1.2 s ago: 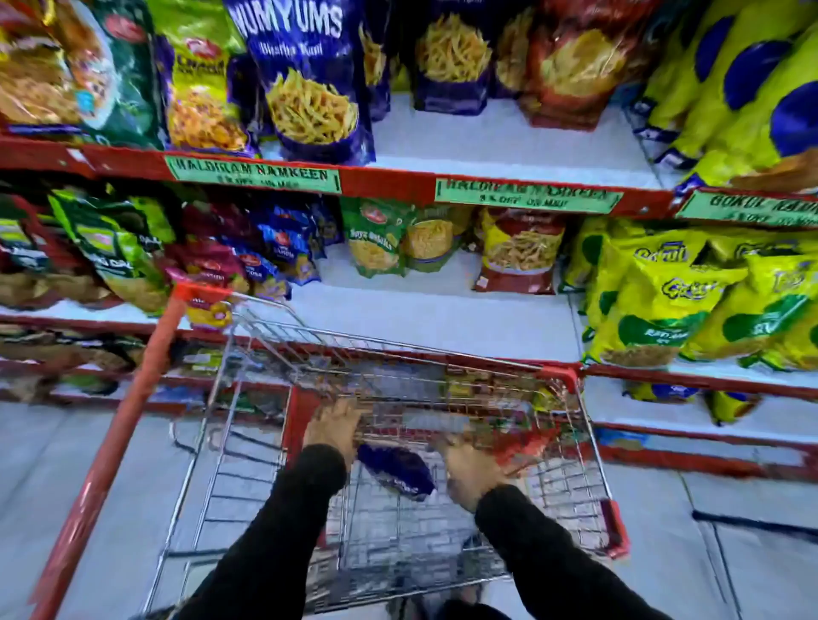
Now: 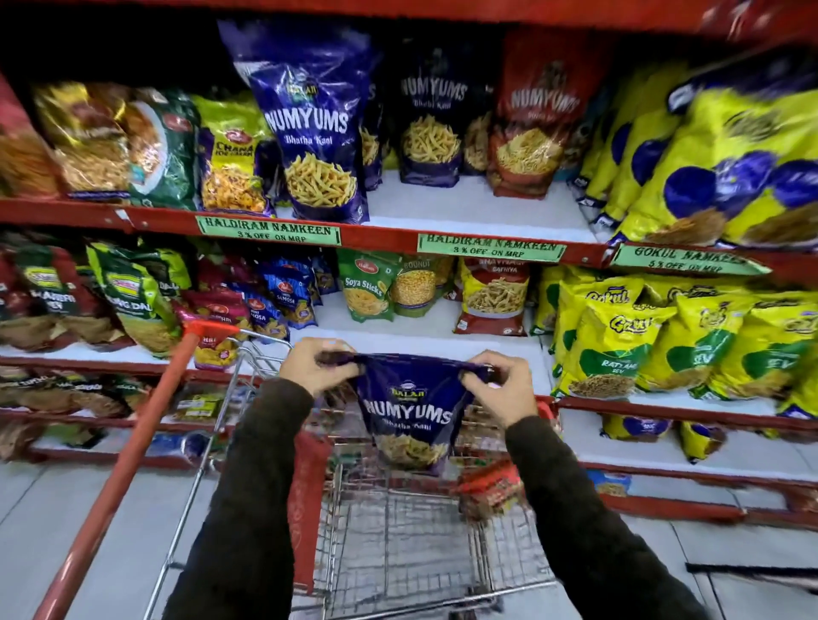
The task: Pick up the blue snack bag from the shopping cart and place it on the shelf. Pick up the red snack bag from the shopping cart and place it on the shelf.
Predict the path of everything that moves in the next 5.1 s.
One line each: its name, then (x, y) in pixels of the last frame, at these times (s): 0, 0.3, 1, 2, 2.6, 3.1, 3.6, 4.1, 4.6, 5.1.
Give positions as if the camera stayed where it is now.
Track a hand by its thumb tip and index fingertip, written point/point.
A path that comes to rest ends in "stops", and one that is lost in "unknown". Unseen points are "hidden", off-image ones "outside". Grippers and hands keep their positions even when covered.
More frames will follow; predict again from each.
blue Numyums snack bag: (410, 412) (454, 294) (459, 137) (435, 142) (432, 150) (425, 152) stops
red Numyums snack bag: (491, 487) (491, 487) (491, 487) (491, 487) (491, 487) (491, 487) (496, 476) (505, 473) (536, 388) (602, 187)
left hand: (359, 371)/(359, 364) (403, 222)/(404, 226) (420, 44)/(413, 52) (401, 148)/(408, 149) (406, 161)/(387, 160) (447, 286)/(459, 276) (459, 499)/(453, 454) (466, 471)/(460, 472) (481, 366)/(484, 357) (548, 123)/(549, 123)
right hand: (459, 375)/(467, 371) (523, 227)/(522, 233) (523, 49)/(520, 53) (492, 149)/(471, 161) (481, 173)/(471, 181) (505, 291)/(500, 286) (545, 471)/(530, 451) (544, 460)/(538, 455) (576, 365)/(585, 356) (673, 133)/(666, 149)

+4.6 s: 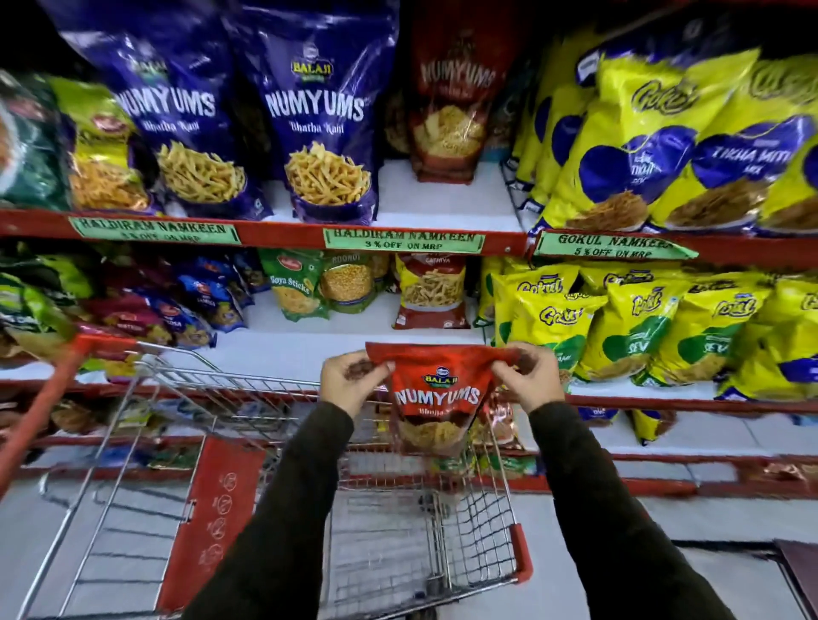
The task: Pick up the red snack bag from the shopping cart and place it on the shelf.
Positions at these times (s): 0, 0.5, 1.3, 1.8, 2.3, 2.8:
red Numyums snack bag: (437, 398) (488, 142) (485, 72) (472, 97) (479, 101) (478, 103)
left hand: (388, 373)/(390, 364) (422, 101)/(425, 101) (420, 61)/(402, 68) (427, 141)/(436, 157) (419, 148)/(432, 137) (422, 158)/(418, 141)
right hand: (488, 368)/(495, 359) (561, 110)/(555, 128) (521, 72)/(521, 69) (503, 141)/(483, 155) (514, 158)/(496, 168) (505, 163)/(499, 164)

